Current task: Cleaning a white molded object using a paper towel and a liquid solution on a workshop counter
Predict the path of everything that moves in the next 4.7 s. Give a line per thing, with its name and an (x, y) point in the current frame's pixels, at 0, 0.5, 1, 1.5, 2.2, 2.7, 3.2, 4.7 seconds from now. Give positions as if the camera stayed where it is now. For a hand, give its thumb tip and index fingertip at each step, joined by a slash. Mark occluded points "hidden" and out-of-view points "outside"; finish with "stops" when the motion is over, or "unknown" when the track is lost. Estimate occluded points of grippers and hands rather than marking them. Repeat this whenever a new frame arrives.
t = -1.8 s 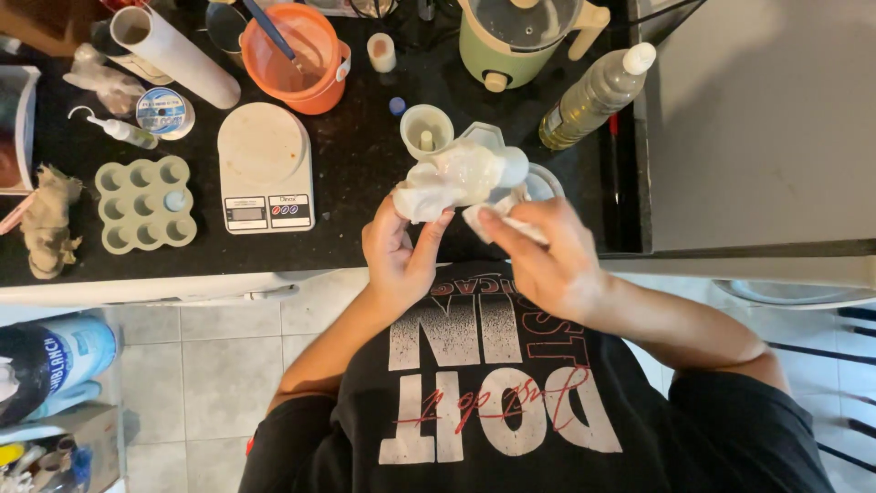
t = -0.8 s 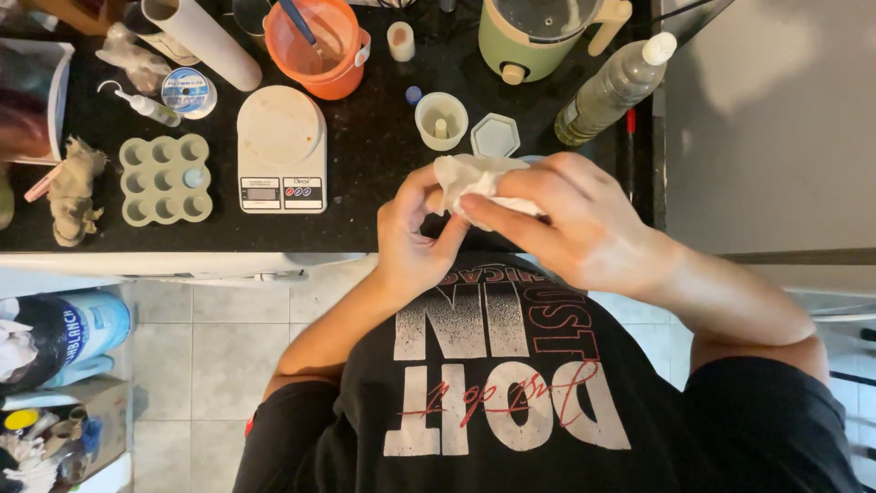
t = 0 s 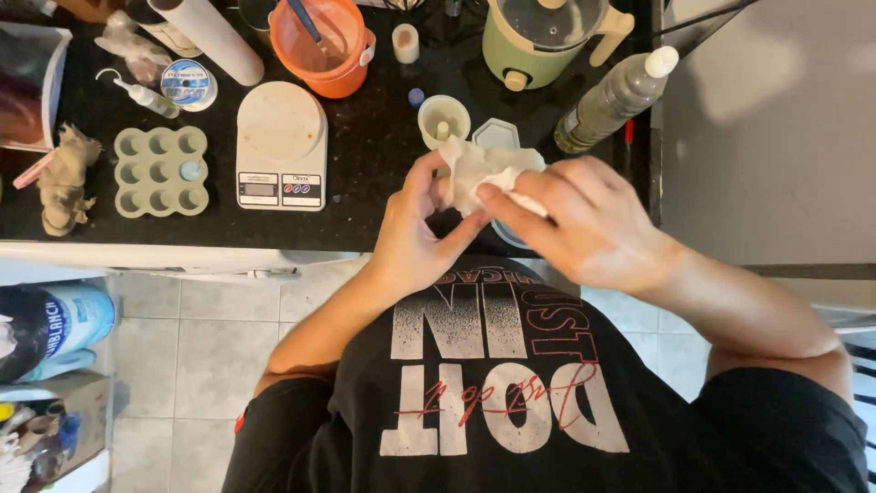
white silicone mold: (482, 164) (487, 158) (490, 154) (486, 164) (494, 151) (490, 147) (498, 157) (498, 147)
crumpled white paper towel: (513, 192) (481, 195) (484, 190) (510, 200) (512, 190) (503, 194) (501, 215) (519, 188)
left hand: (490, 214)/(463, 154) (496, 220)/(460, 151) (486, 217)/(458, 148) (489, 223)/(458, 156) (492, 216)/(459, 155) (484, 212)/(447, 158) (484, 213)/(449, 158) (487, 252)/(449, 154)
right hand: (505, 209)/(497, 193) (481, 207)/(465, 187) (486, 206)/(468, 189) (511, 212)/(494, 202) (504, 198)/(488, 176) (502, 197)/(479, 175) (516, 230)/(480, 207) (520, 195)/(494, 168)

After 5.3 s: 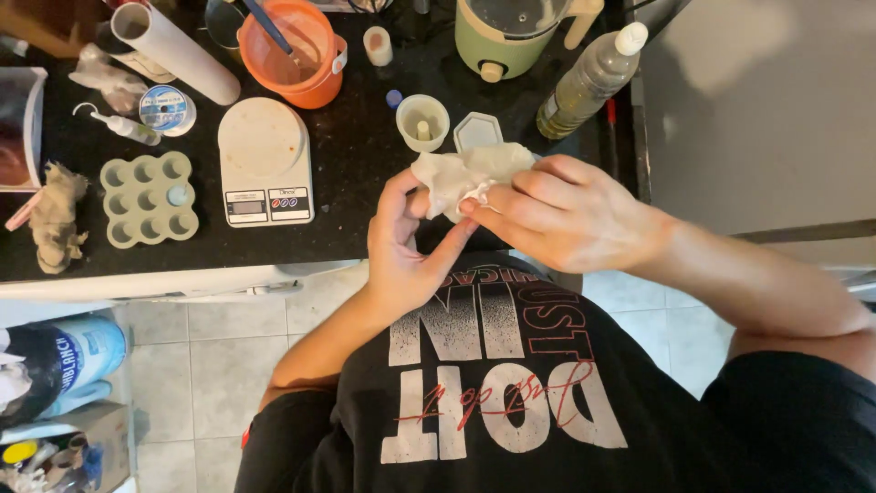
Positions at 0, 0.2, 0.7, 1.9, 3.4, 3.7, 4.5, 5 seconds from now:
white silicone mold: (465, 173) (460, 176) (474, 192) (456, 181) (464, 177) (465, 184) (463, 151) (457, 115)
crumpled white paper towel: (480, 196) (487, 191) (541, 164) (495, 204) (501, 199) (513, 204) (548, 162) (470, 152)
left hand: (469, 227)/(433, 167) (465, 223)/(431, 168) (461, 224)/(431, 176) (460, 215)/(431, 176) (454, 216)/(435, 186) (454, 219)/(435, 189) (413, 159)/(423, 158) (410, 118)/(431, 124)
right hand: (485, 210)/(480, 208) (490, 203)/(495, 198) (548, 176)/(523, 160) (505, 214)/(471, 199) (507, 204)/(463, 198) (520, 209)/(479, 212) (492, 179)/(542, 123) (448, 152)/(449, 132)

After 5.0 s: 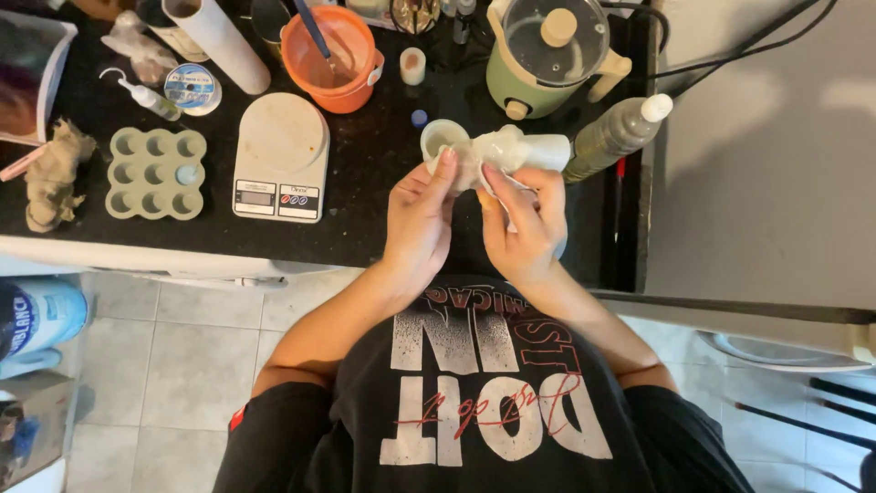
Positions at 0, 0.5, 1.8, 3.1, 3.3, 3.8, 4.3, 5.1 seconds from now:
white silicone mold: (498, 152) (487, 119) (509, 148) (489, 136) (491, 136) (481, 142) (479, 140) (499, 148)
crumpled white paper towel: (506, 189) (492, 151) (508, 180) (511, 193) (505, 193) (485, 181) (520, 213) (560, 177)
left hand: (454, 147)/(471, 155) (480, 156)/(489, 167) (460, 172)/(478, 164) (478, 179)/(464, 158) (480, 182)/(470, 158) (482, 189)/(466, 162) (466, 177)/(452, 152) (443, 177)/(463, 164)
right hand: (484, 185)/(490, 167) (494, 168)/(488, 153) (504, 189)/(499, 174) (520, 172)/(509, 152) (512, 173)/(506, 154) (494, 175)/(475, 168) (522, 191)/(519, 176) (570, 156)/(561, 150)

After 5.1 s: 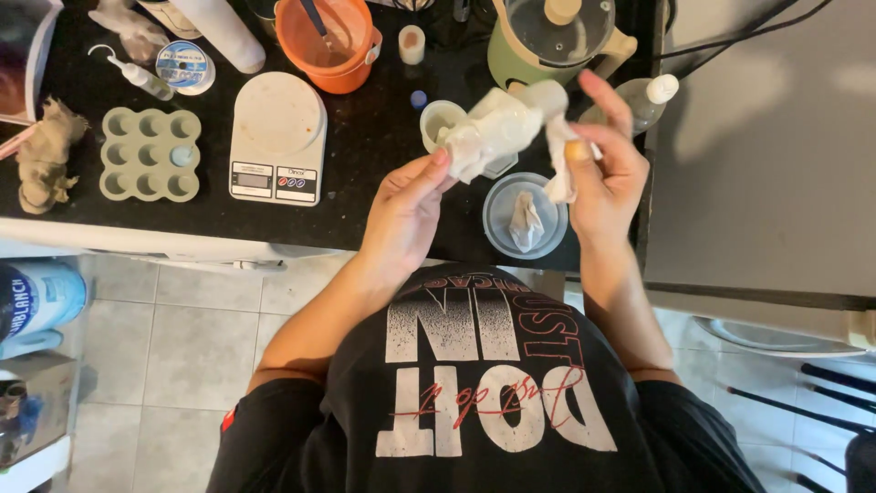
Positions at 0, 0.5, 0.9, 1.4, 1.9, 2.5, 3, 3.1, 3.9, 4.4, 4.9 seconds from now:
white silicone mold: (500, 129) (496, 139) (484, 142) (476, 140) (469, 139) (477, 154) (484, 157) (475, 155) (455, 143) (456, 129) (458, 93)
crumpled white paper towel: (561, 159) (482, 179) (483, 183) (501, 176) (510, 176) (527, 199) (515, 231) (535, 220) (498, 173) (503, 143) (479, 135)
left hand: (442, 159)/(463, 146) (443, 155)/(460, 170) (444, 163)/(460, 172) (438, 163)/(455, 172) (444, 174)/(453, 181) (489, 227)/(477, 228) (484, 240)/(469, 243) (488, 238)/(475, 242) (431, 191)/(420, 202) (432, 167)/(425, 177) (411, 128)/(408, 137)
right hand: (572, 137)/(563, 131) (480, 179)/(453, 170) (489, 188)/(459, 175) (501, 180)/(473, 169) (509, 176)/(478, 170) (523, 197)/(502, 197) (515, 225)/(486, 224) (532, 220)/(505, 216) (504, 177)/(477, 161) (495, 151)/(477, 124) (476, 140)/(456, 117)

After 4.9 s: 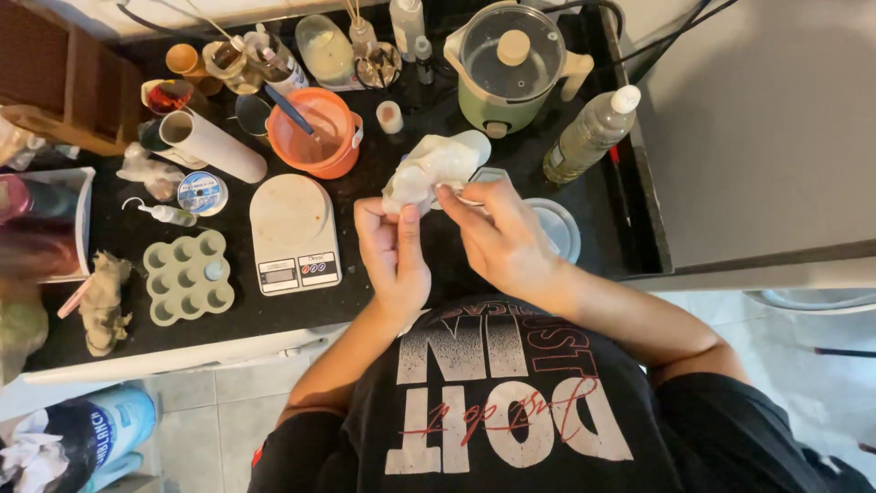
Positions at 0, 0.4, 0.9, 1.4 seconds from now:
white silicone mold: (437, 167) (415, 184) (417, 198) (443, 196)
crumpled white paper towel: (465, 199) (463, 209) (465, 223) (538, 218)
left hand: (404, 209)/(403, 217) (376, 225)/(374, 229) (351, 222)/(357, 224) (380, 220)/(386, 222)
right hand: (464, 203)/(440, 190) (456, 210)/(430, 194) (470, 232)/(442, 224) (529, 216)/(517, 215)

